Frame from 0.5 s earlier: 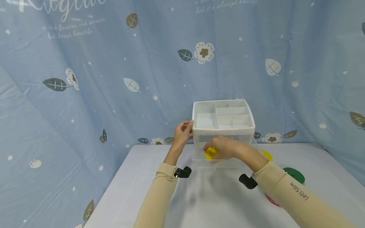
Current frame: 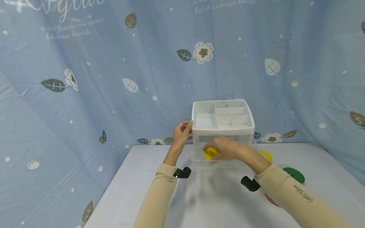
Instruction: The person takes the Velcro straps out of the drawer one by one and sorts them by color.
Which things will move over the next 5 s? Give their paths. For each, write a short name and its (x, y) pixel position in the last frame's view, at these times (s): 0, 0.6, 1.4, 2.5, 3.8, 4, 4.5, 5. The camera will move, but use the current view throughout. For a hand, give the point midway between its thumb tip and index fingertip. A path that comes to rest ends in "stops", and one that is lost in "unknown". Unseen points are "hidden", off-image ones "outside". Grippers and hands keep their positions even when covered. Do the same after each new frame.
yellow Velcro strap roll: (211, 153) (217, 151) (253, 141) (283, 155) (280, 158) (279, 158) (278, 158) (283, 160)
right hand: (206, 158) (212, 155) (245, 145) (275, 157) (277, 160) (277, 161) (276, 159) (272, 161)

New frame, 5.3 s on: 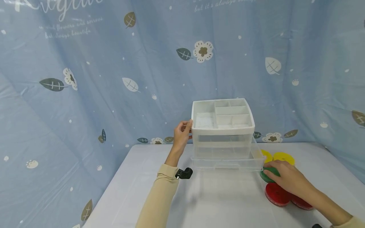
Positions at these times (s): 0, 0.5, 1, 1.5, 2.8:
right hand: (264, 172) (238, 187) (228, 172) (228, 169) unknown

